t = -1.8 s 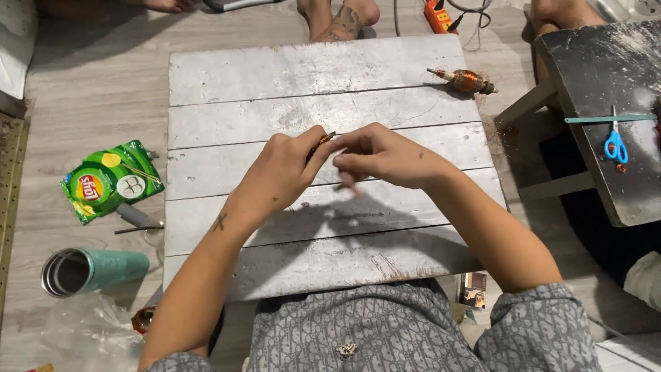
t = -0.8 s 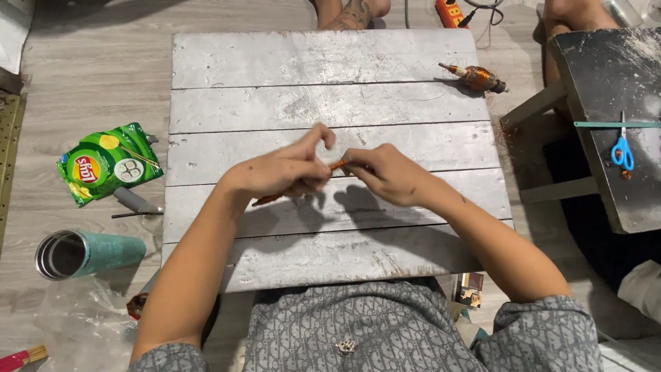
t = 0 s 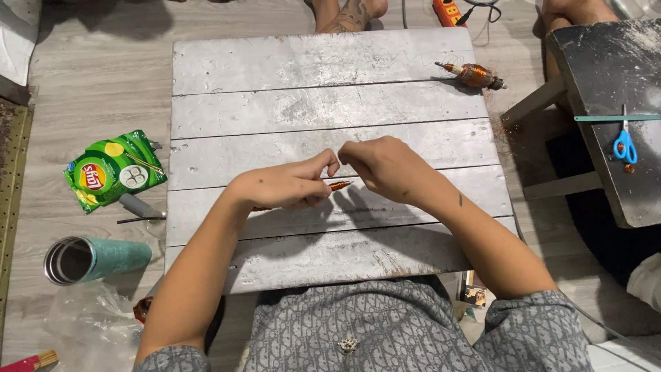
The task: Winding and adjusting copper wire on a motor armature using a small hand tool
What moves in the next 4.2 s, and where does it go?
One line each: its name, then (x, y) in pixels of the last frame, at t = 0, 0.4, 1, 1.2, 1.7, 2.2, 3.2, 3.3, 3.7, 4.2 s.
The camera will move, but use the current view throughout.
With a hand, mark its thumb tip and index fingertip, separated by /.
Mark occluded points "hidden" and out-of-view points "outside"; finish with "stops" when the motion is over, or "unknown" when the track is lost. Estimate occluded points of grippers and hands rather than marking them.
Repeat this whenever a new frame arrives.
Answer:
thin metal rod wrapped in copper wire: (305, 196) (301, 181) (303, 177) (306, 190) (301, 166) (310, 167) (307, 189) (306, 189) (308, 166) (315, 174)
left hand: (329, 185)/(331, 176) (326, 170)/(330, 158) (320, 169)/(322, 156) (326, 182)/(327, 174) (319, 155)/(320, 141) (319, 160)/(321, 151) (328, 183)/(330, 168) (325, 182)/(328, 168) (322, 156)/(324, 138) (320, 169)/(324, 157)
right hand: (353, 159)/(340, 160) (352, 168)/(338, 172) (346, 172)/(330, 172) (348, 163)/(331, 163) (345, 164)/(333, 165) (348, 164)/(335, 161) (353, 159)/(336, 154) (352, 161)/(335, 160) (348, 162)/(331, 159) (347, 156)/(345, 159)

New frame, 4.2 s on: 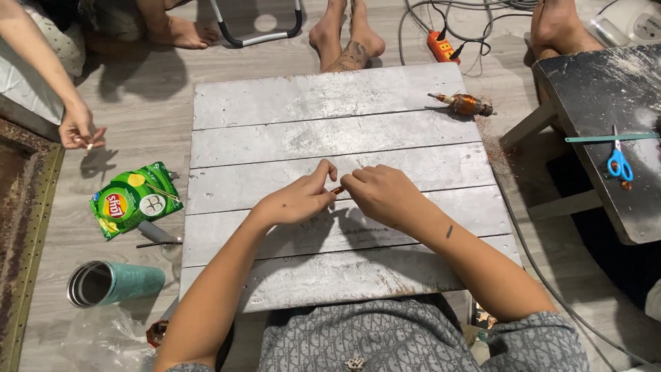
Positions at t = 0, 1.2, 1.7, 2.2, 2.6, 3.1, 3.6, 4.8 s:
thin metal rod wrapped in copper wire: (322, 197) (299, 170) (283, 160) (262, 150) (244, 141) (240, 138) (211, 135) (318, 170)
left hand: (327, 193)/(330, 182) (312, 142)/(316, 154) (292, 126)/(296, 141) (263, 111)/(270, 124) (237, 103)/(245, 117) (233, 102)/(242, 113) (195, 98)/(207, 104) (329, 174)/(326, 177)
right hand: (352, 181)/(349, 184) (364, 170)/(352, 151) (392, 146)/(372, 128) (406, 134)/(385, 126) (410, 134)/(385, 130) (366, 155)/(357, 156) (398, 200)/(390, 212) (335, 181)/(320, 184)

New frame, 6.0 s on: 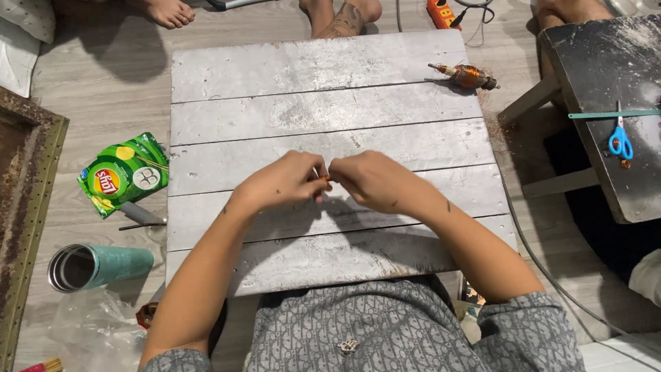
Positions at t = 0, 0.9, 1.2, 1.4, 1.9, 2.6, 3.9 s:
thin metal rod wrapped in copper wire: (321, 181) (309, 156) (324, 190) (314, 158) (314, 168) (315, 162) (301, 129)
left hand: (326, 184)/(320, 186) (311, 168)/(309, 169) (325, 197)/(319, 199) (318, 168)/(313, 167) (314, 175)/(308, 178) (319, 172)/(315, 173) (316, 134)/(319, 130)
right hand: (341, 171)/(330, 177) (335, 168)/(331, 186) (340, 158)/(334, 170) (337, 168)/(334, 185) (335, 168)/(331, 186) (338, 170)/(332, 186) (369, 139)/(353, 136)

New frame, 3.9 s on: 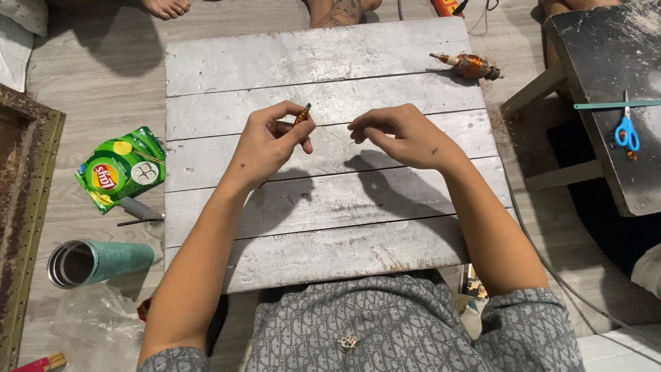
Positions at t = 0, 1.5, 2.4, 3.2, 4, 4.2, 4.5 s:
thin metal rod wrapped in copper wire: (297, 122) (248, 121) (266, 105) (305, 124) (272, 103) (292, 116) (309, 128)
left hand: (312, 126)/(316, 122) (265, 95)/(268, 95) (282, 103)/(285, 102) (315, 125)/(318, 124) (286, 102)/(291, 104) (303, 116)/(308, 116) (318, 132)/(325, 129)
right hand: (368, 131)/(351, 128) (419, 60)/(419, 97) (380, 100)/(374, 89) (345, 124)/(343, 126) (368, 115)/(363, 106) (355, 133)/(346, 79) (336, 136)/(328, 136)

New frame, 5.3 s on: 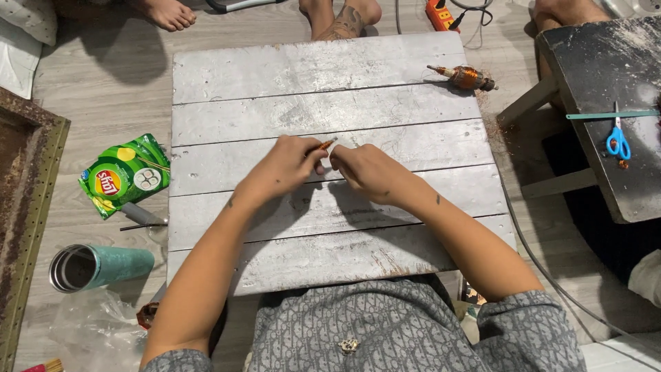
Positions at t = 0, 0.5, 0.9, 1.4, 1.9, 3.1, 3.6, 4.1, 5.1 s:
thin metal rod wrapped in copper wire: (321, 148) (328, 170) (327, 178) (324, 157) (302, 132) (230, 134) (187, 126) (161, 128) (207, 88)
left hand: (321, 154)/(324, 165) (323, 174)/(324, 188) (323, 180)/(331, 190) (324, 162)/(321, 180) (311, 137)/(304, 154) (238, 99)/(246, 116) (181, 87)/(193, 103) (149, 89)/(162, 100) (208, 91)/(211, 98)
right hand: (339, 160)/(333, 167) (345, 161)/(330, 163) (340, 165)/(326, 168) (340, 165)/(331, 172) (423, 96)/(397, 79) (414, 60)/(411, 50) (509, 20)/(514, 12) (557, 17)/(561, 14) (413, 17)/(403, 30)

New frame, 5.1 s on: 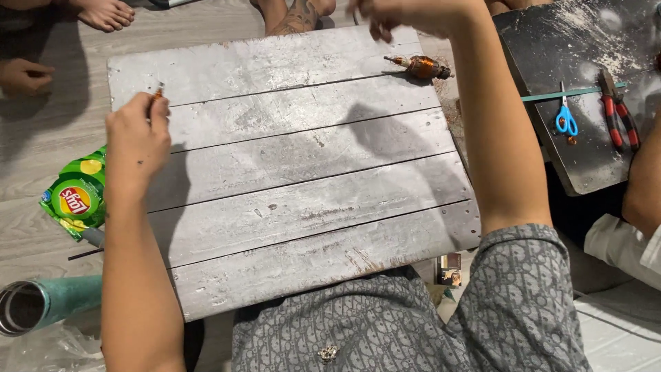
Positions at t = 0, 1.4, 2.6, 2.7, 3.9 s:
copper-wound motor armature: (422, 67) (426, 53) (442, 7) (447, 14) hidden
thin metal rod wrapped in copper wire: (156, 99) hidden (53, 209) (40, 210) (260, 259)
left hand: (157, 103)/(161, 110) outside (61, 214)/(57, 211) (47, 216)/(48, 223) (268, 267)/(264, 263)
right hand: (369, 14)/(360, 28) (413, 61)/(419, 53) outside outside (378, 74)/(391, 29)

